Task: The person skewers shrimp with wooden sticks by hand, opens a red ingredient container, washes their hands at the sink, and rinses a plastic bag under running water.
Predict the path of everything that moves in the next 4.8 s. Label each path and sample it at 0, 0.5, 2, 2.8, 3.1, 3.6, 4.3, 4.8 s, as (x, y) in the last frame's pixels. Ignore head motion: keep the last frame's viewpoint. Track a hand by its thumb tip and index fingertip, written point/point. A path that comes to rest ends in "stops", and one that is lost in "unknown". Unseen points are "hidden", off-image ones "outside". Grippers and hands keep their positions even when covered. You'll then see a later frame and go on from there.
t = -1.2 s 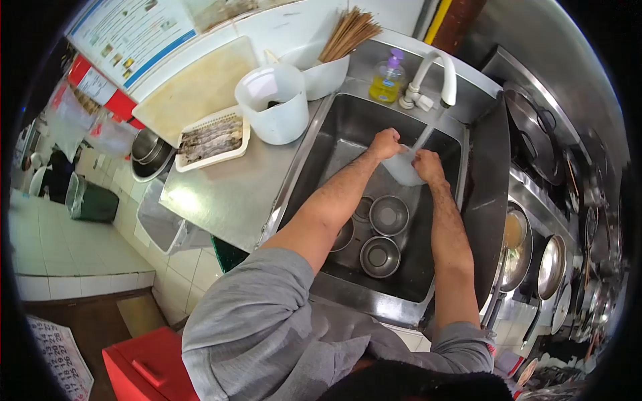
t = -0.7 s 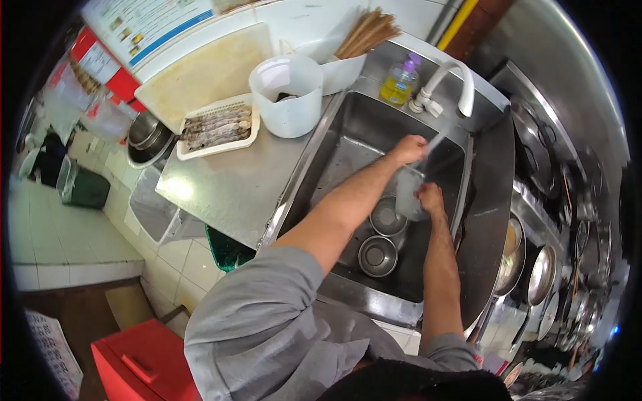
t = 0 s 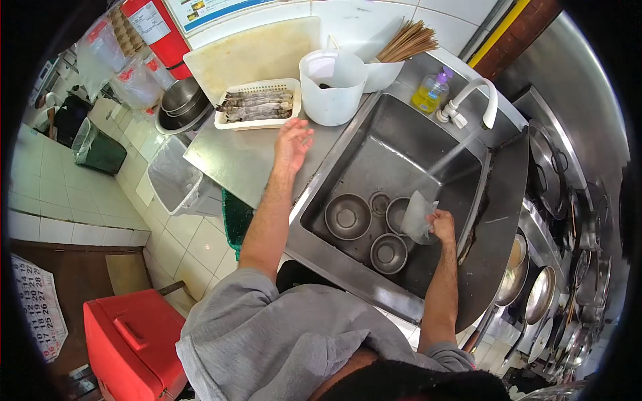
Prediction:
clear plastic bag: (419, 219) (408, 218) (431, 123) (395, 58) (394, 53) (401, 100) (452, 176) (443, 172)
white plastic basket of skewered shrimp: (258, 104) (249, 116) (238, 125) stops
left hand: (301, 129)/(296, 118) (251, 145)/(251, 140) (414, 147)/(429, 110) (385, 57)/(402, 50) (367, 43)/(385, 30) (403, 117)/(392, 94) (448, 156)/(445, 151) (451, 168)/(449, 165)
right hand: (428, 216)/(432, 223) (418, 215)/(422, 218) (433, 90)/(431, 89) (337, 55)/(333, 55) (339, 59)/(338, 58) (404, 78)/(401, 75) (463, 158)/(459, 153) (460, 157)/(457, 154)

